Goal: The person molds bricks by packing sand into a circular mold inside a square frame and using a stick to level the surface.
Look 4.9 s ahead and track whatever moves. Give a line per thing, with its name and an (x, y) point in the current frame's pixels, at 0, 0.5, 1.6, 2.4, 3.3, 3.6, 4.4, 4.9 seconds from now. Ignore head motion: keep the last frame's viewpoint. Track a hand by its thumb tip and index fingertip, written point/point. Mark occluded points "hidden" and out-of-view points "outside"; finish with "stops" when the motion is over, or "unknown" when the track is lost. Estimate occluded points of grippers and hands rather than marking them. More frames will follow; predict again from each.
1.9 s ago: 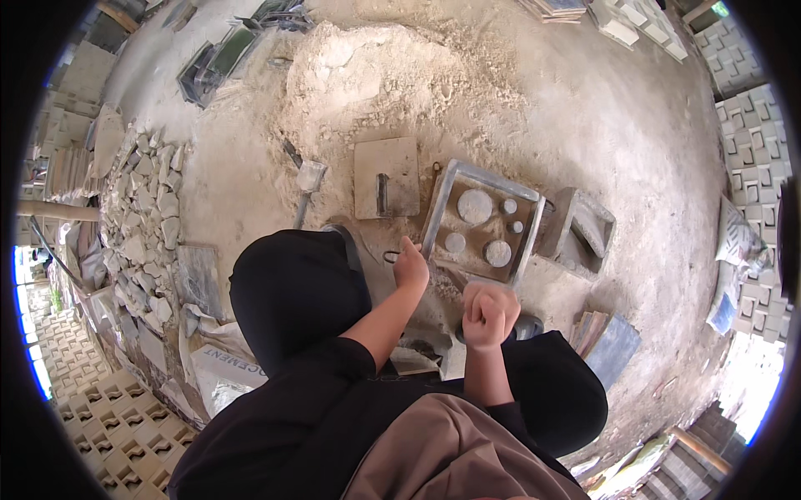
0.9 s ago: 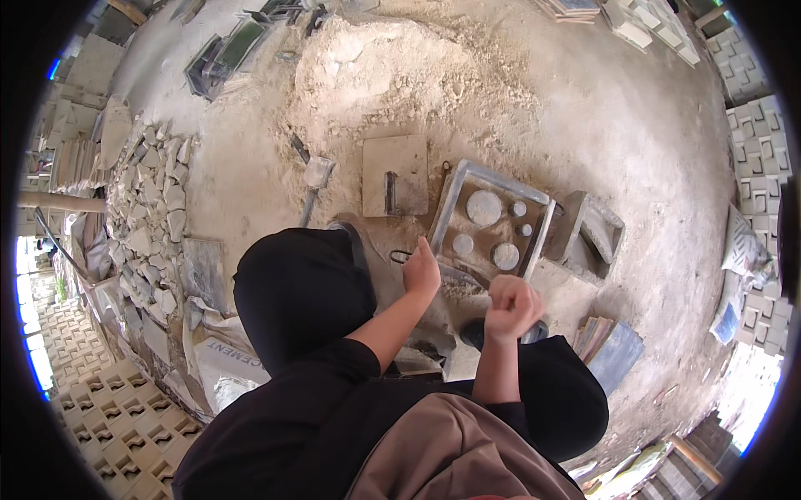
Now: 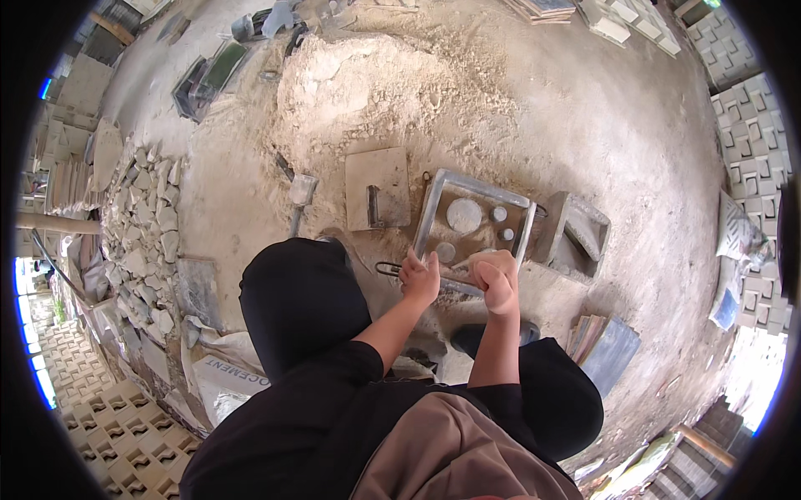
short metal tamping stick with a flat head: (461, 264) (472, 263) (491, 241) (501, 248) (513, 249) (514, 240) (494, 200) (500, 202)
left hand: (435, 256)/(409, 249) (444, 259)/(409, 251) (446, 260)/(408, 250) stops
right hand: (486, 268)/(492, 284) (512, 259)/(508, 291) (555, 235)/(534, 259) (570, 243)/(544, 262) (555, 236)/(552, 258) (558, 214)/(549, 240) (542, 167)/(522, 189) (537, 173)/(525, 203)

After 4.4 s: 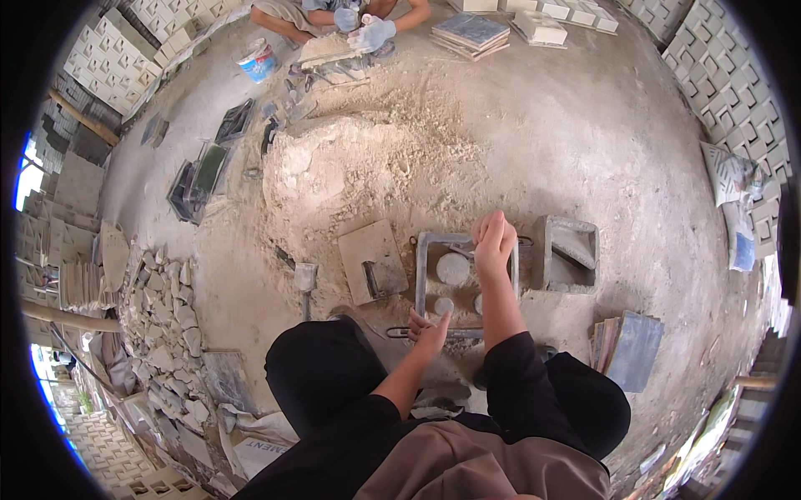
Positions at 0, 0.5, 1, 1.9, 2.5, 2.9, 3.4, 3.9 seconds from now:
short metal tamping stick with a flat head: (466, 251) (471, 252) (467, 249) (454, 250) (445, 251) (444, 254) (460, 251) (449, 251)
left hand: (450, 312)/(409, 311) (451, 315)/(408, 313) (451, 316)/(408, 313) (460, 318)/(413, 312) (461, 323)/(416, 319) (458, 325)/(411, 317) (465, 327)/(422, 318) (457, 323)/(415, 322)
right hand: (501, 207)/(489, 233) (496, 215)/(494, 246) (491, 228)/(493, 250) (457, 227)/(458, 248) (463, 224)/(468, 244) (468, 224)/(470, 245) (486, 224)/(480, 246) (477, 221)/(475, 245)

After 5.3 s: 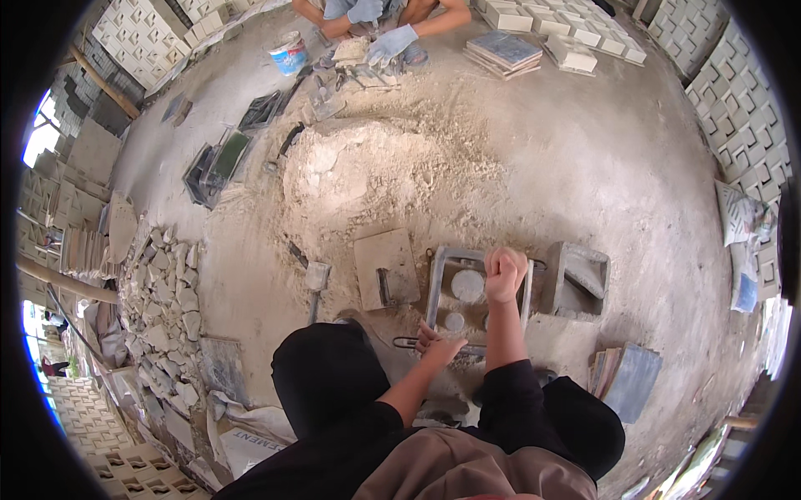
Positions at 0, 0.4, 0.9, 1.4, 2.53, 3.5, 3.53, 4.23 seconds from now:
short metal tamping stick with a flat head: (476, 265) (491, 270) (493, 266) (509, 266) hidden (457, 267) stops
right hand: (504, 255)/(500, 272) (519, 260)/(514, 277) (523, 246)/(521, 266) (546, 257)/(545, 272) (501, 261)/(492, 275) (513, 237)/(498, 265) (508, 239)/(496, 269) (512, 233)/(507, 259)

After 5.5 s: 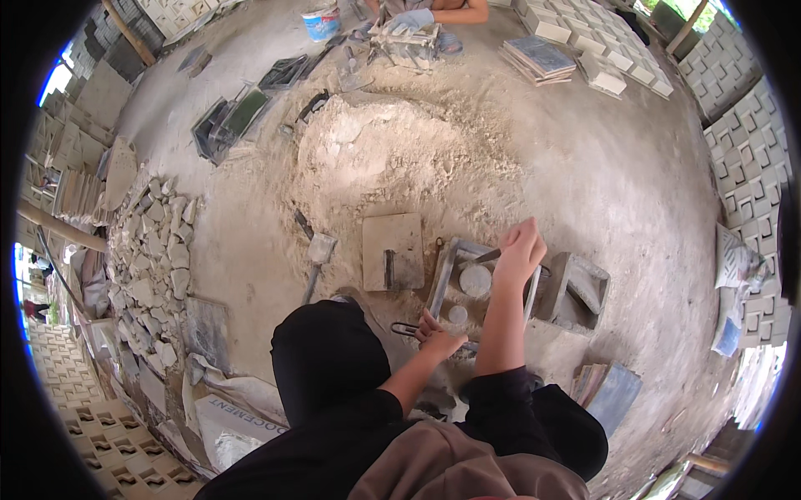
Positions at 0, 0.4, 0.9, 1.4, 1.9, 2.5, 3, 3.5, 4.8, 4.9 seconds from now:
short metal tamping stick with a flat head: (486, 257) (502, 264) (482, 260) (499, 267) (497, 262) (495, 261) (492, 261) (481, 277) (476, 285) (470, 291)
left hand: (462, 346)/(433, 319) (474, 342)/(450, 332) (469, 340)/(446, 332) (473, 341)/(442, 323) (478, 338)/(443, 318) (475, 343)/(451, 338) (476, 344)/(456, 338) (475, 339)/(453, 333) (480, 337)/(435, 313) (476, 343)/(438, 318)
right hand: (533, 224)/(517, 247) (565, 241)/(544, 257) (528, 241)/(517, 257) (547, 255)/(531, 275) (547, 242)/(528, 260) (545, 241)/(528, 259) (529, 236)/(521, 262) (501, 267)/(507, 287) (499, 268)/(507, 291) (485, 273)/(495, 295)

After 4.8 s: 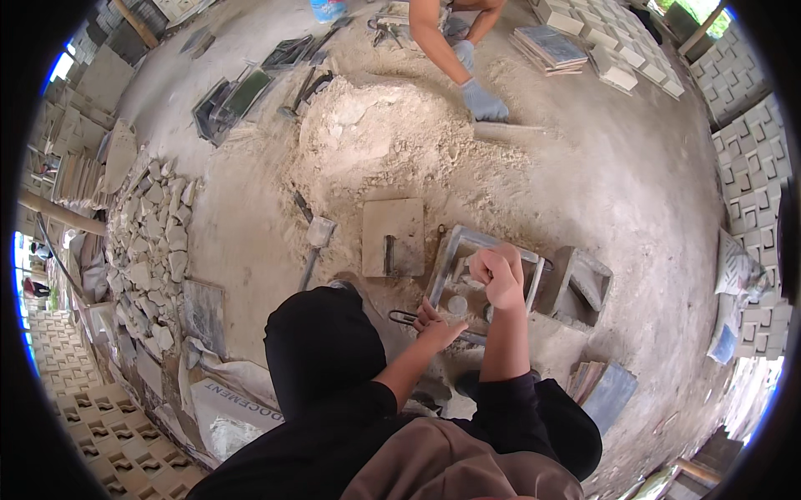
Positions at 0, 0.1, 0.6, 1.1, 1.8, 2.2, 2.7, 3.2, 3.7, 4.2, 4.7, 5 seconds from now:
short metal tamping stick with a flat head: (462, 274) (456, 280) (463, 284) (465, 261) (502, 260) (485, 251) (472, 255) (471, 257) (451, 282) (461, 302) (449, 318) hidden
left hand: (467, 324)/(420, 298) (462, 330)/(423, 303) (466, 326)/(420, 298) (470, 324)/(427, 298) (467, 324)/(424, 297) (468, 327)/(423, 300) (465, 324)/(422, 296) (459, 317)/(422, 296) (414, 290)/(411, 277) (428, 283)/(438, 285) (422, 294)/(430, 287) (428, 294)/(441, 289)
right hand: (487, 256)/(495, 281) (473, 261)/(483, 284) (490, 278)/(494, 295) (505, 250)/(504, 271) (547, 246)/(536, 266) (532, 237)/(516, 255) (516, 242)/(507, 267) (495, 212)/(492, 236) (491, 239)/(480, 267) (498, 258)/(487, 283) (479, 306)/(468, 323) (463, 317)/(457, 329)

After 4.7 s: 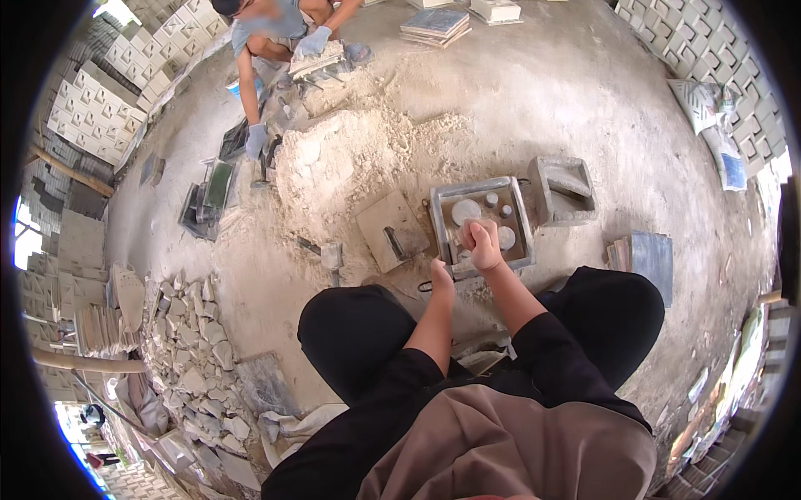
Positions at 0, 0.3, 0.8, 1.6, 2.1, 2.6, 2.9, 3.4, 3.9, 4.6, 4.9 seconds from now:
short metal tamping stick with a flat head: (457, 245) hidden hidden hidden (496, 248) (502, 249) (491, 242) (498, 239) (498, 239) (508, 238) (509, 243)
left hand: (439, 263)/(444, 256) (443, 258)/(452, 250) (450, 254)/(460, 256) (438, 256)/(439, 252) (453, 259)/(446, 257) (458, 262)/(455, 256) (451, 262)/(447, 257) (453, 261)/(442, 256) (452, 259)/(440, 258) (462, 258)/(448, 254) (459, 260)/(445, 258)
right hand: (472, 221)/(475, 243) (466, 237)/(470, 254) (452, 247)/(465, 257) (459, 275)/(464, 279) (523, 217)/(530, 239) (519, 232)/(524, 250) (513, 220)/(510, 243) (520, 202)/(519, 229) (524, 205)/(527, 230) (527, 212)/(528, 235) (527, 227)/(533, 245)

